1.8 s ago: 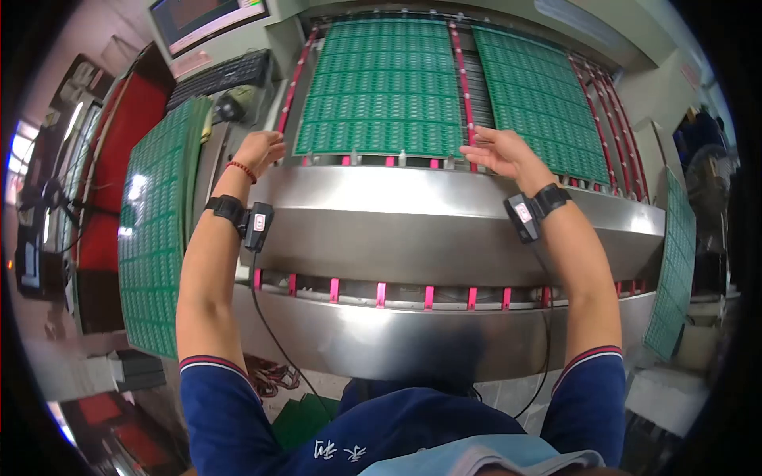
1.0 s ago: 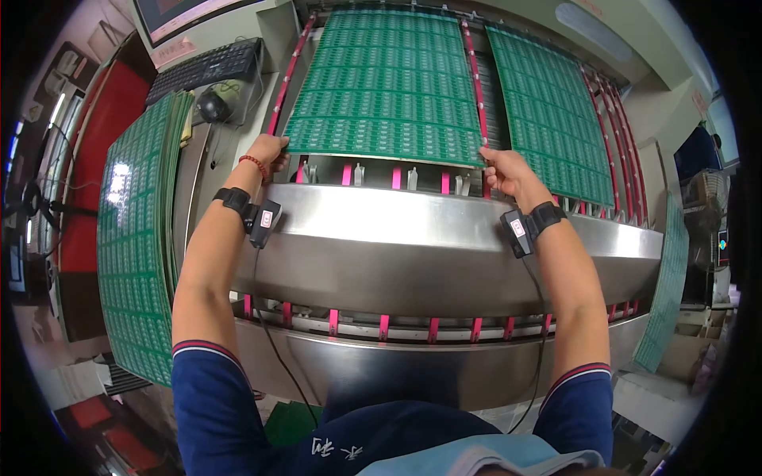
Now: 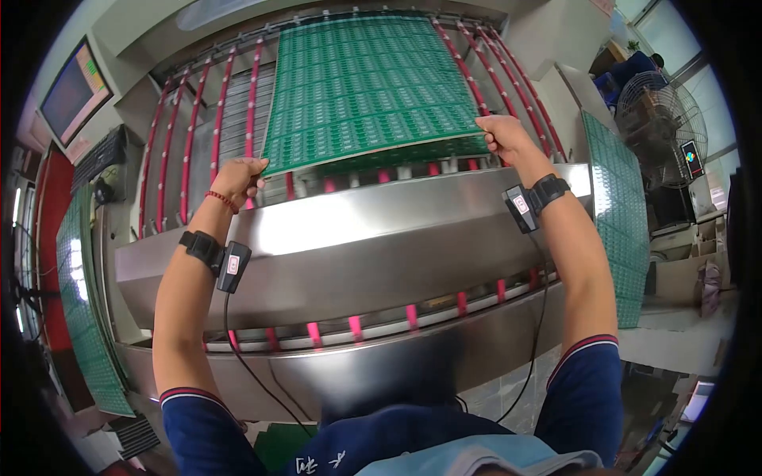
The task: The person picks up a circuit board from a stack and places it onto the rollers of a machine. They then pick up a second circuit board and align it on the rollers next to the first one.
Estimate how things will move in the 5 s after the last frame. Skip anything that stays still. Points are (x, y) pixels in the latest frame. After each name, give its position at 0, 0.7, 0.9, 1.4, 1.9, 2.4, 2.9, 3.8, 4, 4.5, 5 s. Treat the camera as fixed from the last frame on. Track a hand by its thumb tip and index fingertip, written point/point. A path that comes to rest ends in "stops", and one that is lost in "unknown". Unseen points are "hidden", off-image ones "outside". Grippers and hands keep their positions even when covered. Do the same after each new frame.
green circuit board panel: (363, 86) (421, 87) (423, 79) (494, 101) (571, 444) (535, 405) (592, 423) (647, 431) (635, 435) outside outside
green circuit board panel: (387, 155) (402, 96) (403, 87) (436, 109) (481, 266) (479, 314) (535, 348) (603, 298) (615, 288) hidden hidden
left hand: (267, 158)/(264, 166) (326, 170)/(317, 163) (315, 138)/(312, 151) (357, 170)/(370, 183) (403, 344)/(415, 352) (370, 261)/(376, 261) (429, 290)/(433, 279) (514, 355)/(504, 337) (310, 396)/(309, 379) (149, 424)/(154, 420) (130, 410)/(131, 402)
right hand: (476, 118)/(479, 125) (487, 139)/(488, 144) (492, 125)/(490, 131) (543, 160)/(534, 164) (549, 347)/(546, 322) (530, 420)/(535, 392) (570, 431)/(577, 405) (579, 375)/(578, 359) (567, 365)/(566, 348) (540, 339)/(540, 319) (375, 445)/(363, 440)

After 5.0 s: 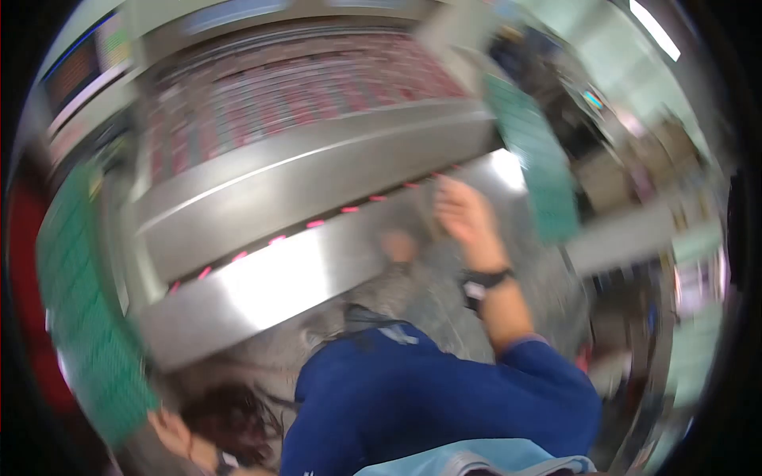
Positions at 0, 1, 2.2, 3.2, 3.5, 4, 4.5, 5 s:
green circuit board panel: (86, 309) (128, 306) (131, 304) (136, 302) (137, 307) (178, 319) (163, 328) (173, 309)
green circuit board panel: hidden hidden hidden hidden hidden (170, 346) (152, 345) (160, 313)
green circuit board panel: hidden hidden (112, 349) (118, 355) (125, 367) (85, 298) stops
left hand: (149, 411)/(148, 399) (181, 451)/(164, 455) (159, 456)/(159, 450) (154, 457)/(159, 458) (156, 466)/(165, 467) (249, 461)/(261, 468) (227, 443)/(219, 435) (223, 450)/(227, 442)
right hand: (460, 187)/(452, 188) (210, 307)/(210, 298) (212, 293)/(213, 292) (212, 289)/(213, 287) (212, 281)/(214, 280) (259, 254)/(260, 254) (240, 260)/(246, 263) (260, 262)/(264, 262)

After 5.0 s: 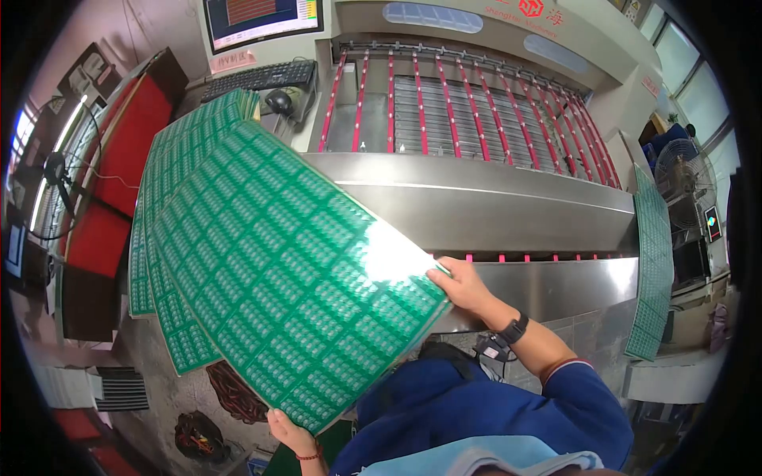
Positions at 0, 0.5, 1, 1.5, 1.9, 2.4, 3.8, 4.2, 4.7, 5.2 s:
green circuit board panel: (292, 268) (448, 227) (472, 161) (440, 104) (425, 90) (419, 95) stops
green circuit board panel: (294, 273) (456, 233) (473, 166) (438, 110) (424, 95) (419, 100) (418, 107) stops
left hand: (273, 413)/(280, 407) (367, 344)/(370, 344) (389, 208)/(378, 222) (358, 124)/(350, 136) (352, 114)/(346, 126) (359, 134)/(348, 133) (360, 148)/(345, 144) stops
right hand: (430, 274)/(428, 274) (549, 290)/(545, 292) (546, 232)/(542, 241) (509, 157)/(510, 173) (484, 130)/(483, 134) (482, 147)/(483, 147) stops

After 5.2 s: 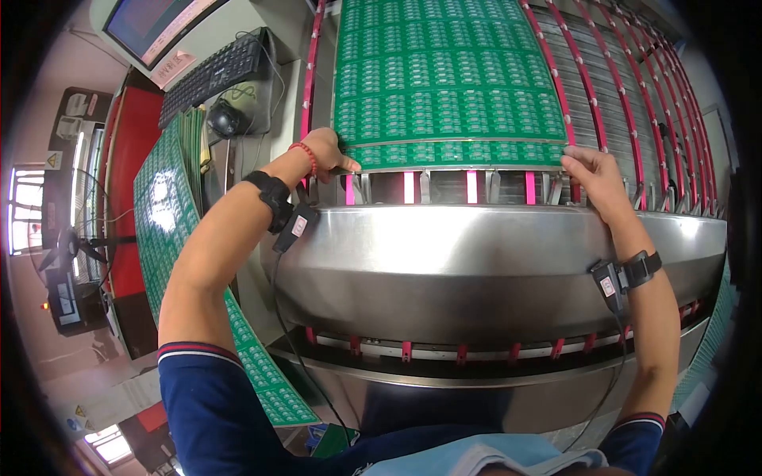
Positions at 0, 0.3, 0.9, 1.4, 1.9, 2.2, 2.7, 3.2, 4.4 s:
green circuit board panel: (445, 62) (441, 60) (459, 69) (439, 70) (428, 70) (431, 72) (437, 71) (443, 66) (649, 91)
green circuit board panel: (446, 79) (444, 78) (452, 85) (443, 85) (441, 84) (442, 86) (443, 85) (441, 57) (441, 57)
left hand: (357, 167)/(333, 162) (359, 177)/(329, 161) (417, 174)/(414, 96) (415, 173)/(411, 94) (411, 171)/(409, 93) (412, 173)/(411, 98) (413, 173)/(410, 95) (409, 173)/(415, 99) (583, 133)/(546, 109)
right hand: (564, 160)/(564, 155) (562, 160)/(564, 155) (559, 169)/(564, 172) (559, 158)/(555, 149) (527, 172)/(509, 177) (588, 163)/(559, 163) (584, 178)/(563, 179) (561, 140)/(559, 144) (702, 156)/(701, 157)

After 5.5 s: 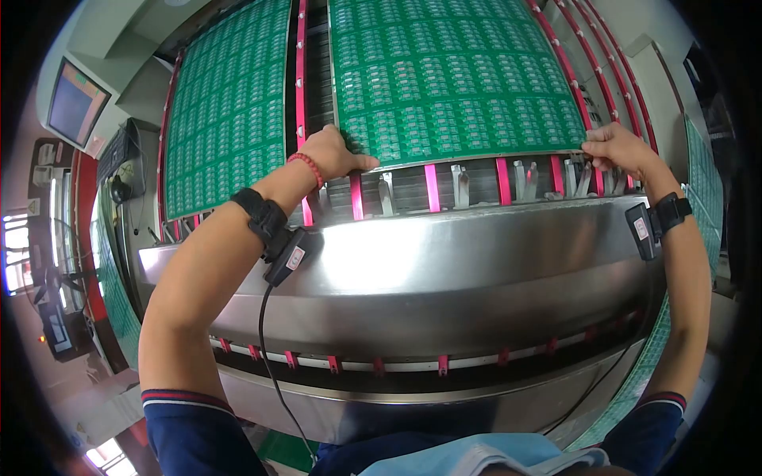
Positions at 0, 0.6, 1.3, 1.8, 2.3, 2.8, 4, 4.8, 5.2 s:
left hand: (375, 165)/(335, 148) (371, 169)/(334, 147) (373, 171)/(332, 148) (377, 170)/(335, 151) (377, 171)/(335, 149) (380, 174)/(335, 153) (383, 165)/(448, 167) (377, 163)/(448, 171) (384, 172)/(446, 174)
right hand: (583, 144)/(585, 153) (587, 147)/(590, 156) (586, 152)/(595, 165) (588, 146)/(591, 157) (588, 146)/(593, 158) (587, 152)/(591, 164) (578, 146)/(589, 152) (575, 120)/(585, 122) (470, 169)/(484, 154)

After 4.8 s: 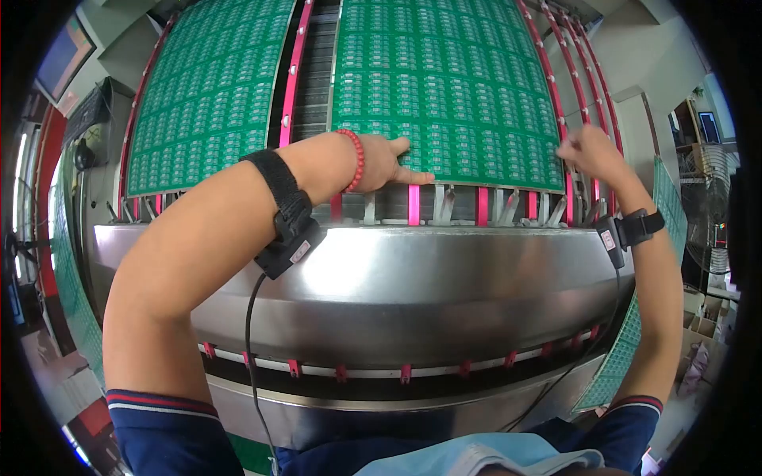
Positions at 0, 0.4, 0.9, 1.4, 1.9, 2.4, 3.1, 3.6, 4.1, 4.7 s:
green circuit board panel: (443, 86) (442, 89) (442, 89) (443, 84) (443, 85) (443, 85) (447, 60) stops
left hand: (365, 168)/(434, 186) (369, 178)/(429, 189) (363, 173)/(429, 186) (364, 175)/(431, 187) (364, 176)/(430, 184) (362, 176)/(431, 185) (172, 423)/(177, 393) (160, 398)/(163, 387) (149, 357)/(149, 353) (142, 350)/(144, 347)
right hand: (560, 156)/(569, 159) (455, 187)/(470, 174) (528, 195)/(535, 186) (561, 184)/(557, 179) (550, 187)/(554, 180) (501, 172)/(521, 165) (539, 450)/(545, 412) (442, 467)/(441, 439) (407, 461)/(428, 449) (400, 452)/(428, 446)

